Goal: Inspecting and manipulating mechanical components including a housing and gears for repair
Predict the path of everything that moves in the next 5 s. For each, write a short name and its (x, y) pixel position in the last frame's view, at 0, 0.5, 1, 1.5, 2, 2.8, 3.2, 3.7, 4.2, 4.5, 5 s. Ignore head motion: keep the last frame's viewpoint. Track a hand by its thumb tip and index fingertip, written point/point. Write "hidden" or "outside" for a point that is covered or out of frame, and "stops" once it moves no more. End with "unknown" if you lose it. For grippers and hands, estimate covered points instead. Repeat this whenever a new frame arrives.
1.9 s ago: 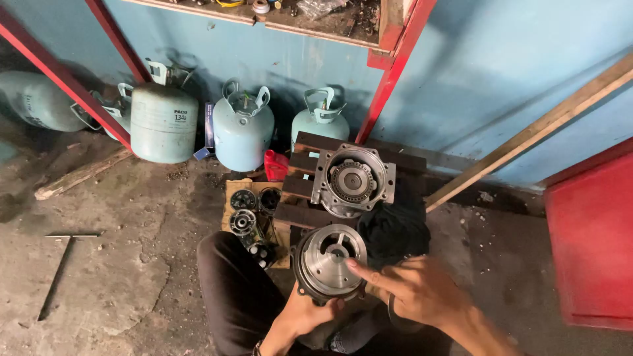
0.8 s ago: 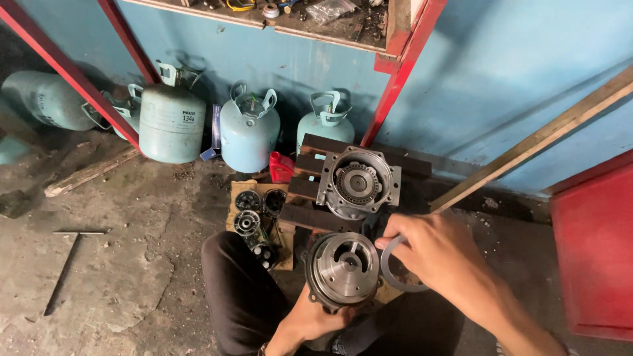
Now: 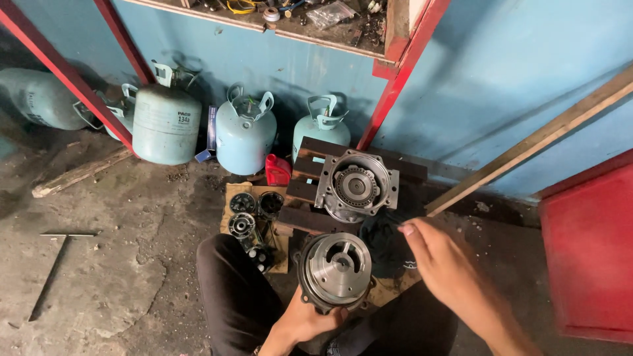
round metal compressor cover with shaft: (335, 269) (334, 271) (333, 271) (334, 268) (338, 263) (340, 263) (339, 264) (347, 267) (358, 266) (362, 269) (368, 271)
left hand: (341, 313)/(342, 271) (342, 315)/(343, 274) (341, 313)/(342, 276) (342, 312)/(347, 279) (342, 304)/(345, 266) (344, 308)/(350, 272) (344, 308)/(350, 280) (356, 311)/(354, 269) (337, 281)/(358, 279) (338, 282)/(359, 261) (346, 279)/(366, 254)
right hand: (407, 229)/(401, 235) (336, 298)/(324, 275) (340, 294)/(337, 269) (351, 276)/(345, 237) (364, 255)/(336, 229) (366, 281)/(360, 226) (365, 284)/(368, 223) (357, 311)/(377, 294) (356, 300)/(379, 276) (396, 320)/(374, 257) (375, 326)/(384, 265)

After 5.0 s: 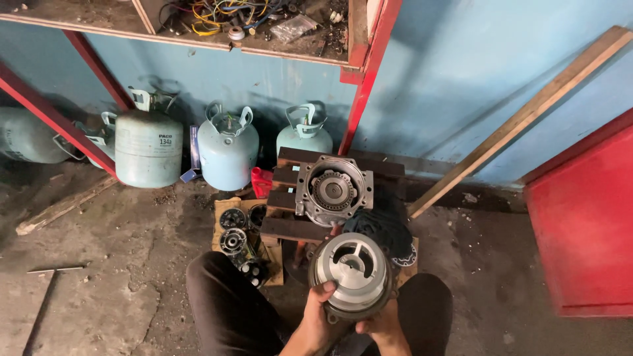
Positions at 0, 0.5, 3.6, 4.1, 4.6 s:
round metal compressor cover with shaft: (352, 274) (360, 281) hidden hidden (403, 204)
left hand: (329, 285)/(349, 257) (341, 292)/(342, 248) (294, 258)/(294, 252) (369, 255)/(374, 211) (382, 256)/(379, 204)
right hand: (363, 329)/(370, 266) (356, 336)/(365, 277) unknown

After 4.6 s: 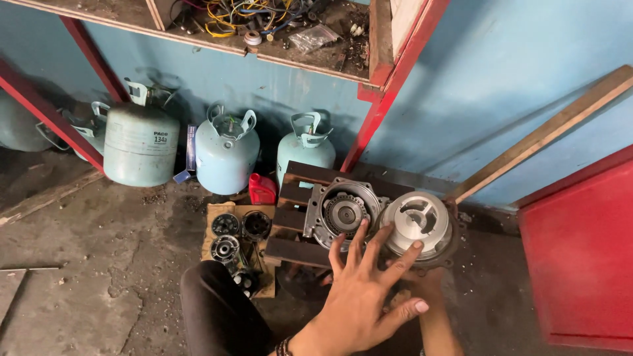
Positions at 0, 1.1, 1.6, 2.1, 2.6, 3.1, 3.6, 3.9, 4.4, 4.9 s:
round metal compressor cover with shaft: (418, 228) (384, 216) (356, 217) (347, 219) (346, 222) (346, 222) (356, 226) (364, 247) (369, 272) (338, 286)
left hand: (426, 302)/(421, 244) (395, 299)/(363, 233) (372, 282)/(347, 235) (351, 260)/(346, 234) (350, 255)/(347, 237) (353, 253)/(346, 234) (374, 256)/(358, 238) (389, 273)/(361, 256) (361, 284)/(359, 276) (306, 293)/(322, 283)
right hand: outside/(426, 312) (376, 260)/(404, 167) (374, 252)/(357, 169) (371, 255)/(347, 177) (373, 252)/(349, 178) (372, 252)/(350, 178) (391, 246)/(361, 175) (392, 262)/(378, 198) (383, 307)/(377, 250) (393, 307)/(389, 256)

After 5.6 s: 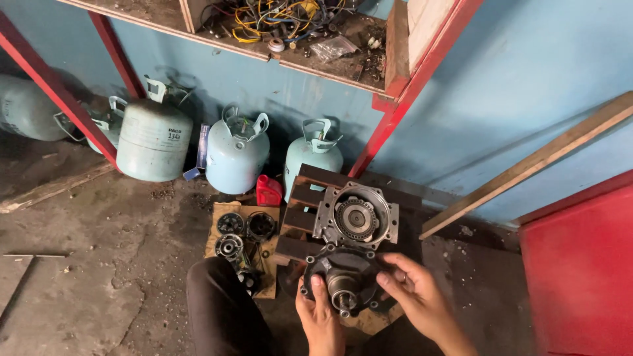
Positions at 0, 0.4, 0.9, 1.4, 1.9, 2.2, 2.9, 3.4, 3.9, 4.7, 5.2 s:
round metal compressor cover with shaft: (342, 279) (331, 276) (323, 277) (324, 284) (319, 278) (322, 280) (323, 280) (322, 278) (323, 284) (340, 281) (346, 301)
left hand: (315, 278)/(330, 275) (302, 280)/(315, 271) (295, 287)/(303, 282) (294, 288)/(307, 276) (289, 285)/(302, 280) (292, 284)/(310, 276) (293, 284)/(311, 277) (293, 278)/(303, 269) (296, 274)/(313, 280) (332, 259)/(330, 259) (372, 279)/(362, 270)
right hand: (382, 278)/(377, 259) (390, 261)/(372, 211) (350, 258)/(360, 202) (356, 252)/(358, 203) (353, 251)/(359, 233) (352, 253)/(360, 242) (354, 254)/(363, 248) (364, 256)/(364, 243) (360, 259)/(362, 244) (365, 304)/(362, 252) (367, 318)/(351, 275)

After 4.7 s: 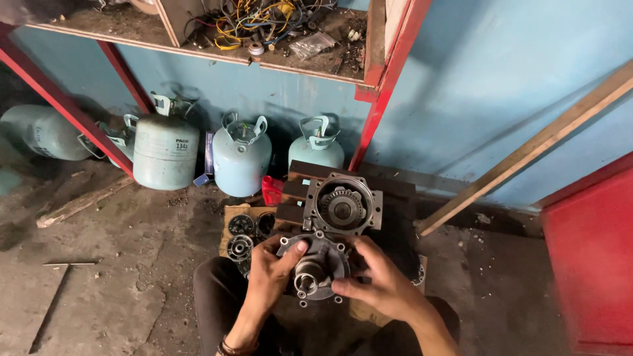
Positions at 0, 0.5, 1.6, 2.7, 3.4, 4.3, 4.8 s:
round metal compressor cover with shaft: (313, 267) (320, 286) (337, 263) (354, 197) (351, 203) stops
left hand: (304, 246)/(306, 247) (340, 263)/(335, 256) (376, 241)/(336, 225) (341, 179)/(335, 169) (343, 182)/(338, 170) (345, 184)/(342, 174) (345, 186)/(340, 176)
right hand: (334, 288)/(336, 239) (340, 303)/(332, 263) (360, 251)/(348, 245) (371, 180)/(366, 188) (361, 188)/(374, 188) (363, 188)/(368, 184) (363, 187)/(369, 195)

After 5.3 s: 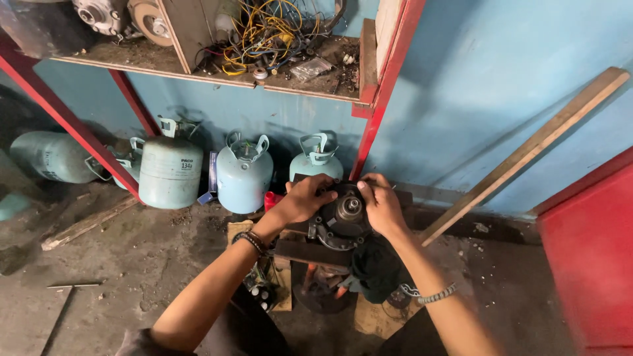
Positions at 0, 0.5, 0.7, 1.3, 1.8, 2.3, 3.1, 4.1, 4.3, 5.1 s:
left hand: (339, 196)/(334, 187) (333, 202)/(334, 178) (331, 205)/(332, 176) (339, 229)/(329, 175) (340, 262)/(329, 179) (342, 249)/(332, 184) (340, 249)/(331, 184) (331, 248)/(318, 176) (329, 253)/(314, 179) (323, 232)/(322, 190)
right hand: (361, 185)/(358, 194) (357, 187)/(360, 198) (357, 186)/(360, 198) (356, 185)/(362, 199) (353, 187)/(360, 203) (347, 187)/(366, 183) (359, 198)/(355, 186) (356, 236)/(363, 192) (356, 235)/(364, 191) (355, 240)/(366, 191)

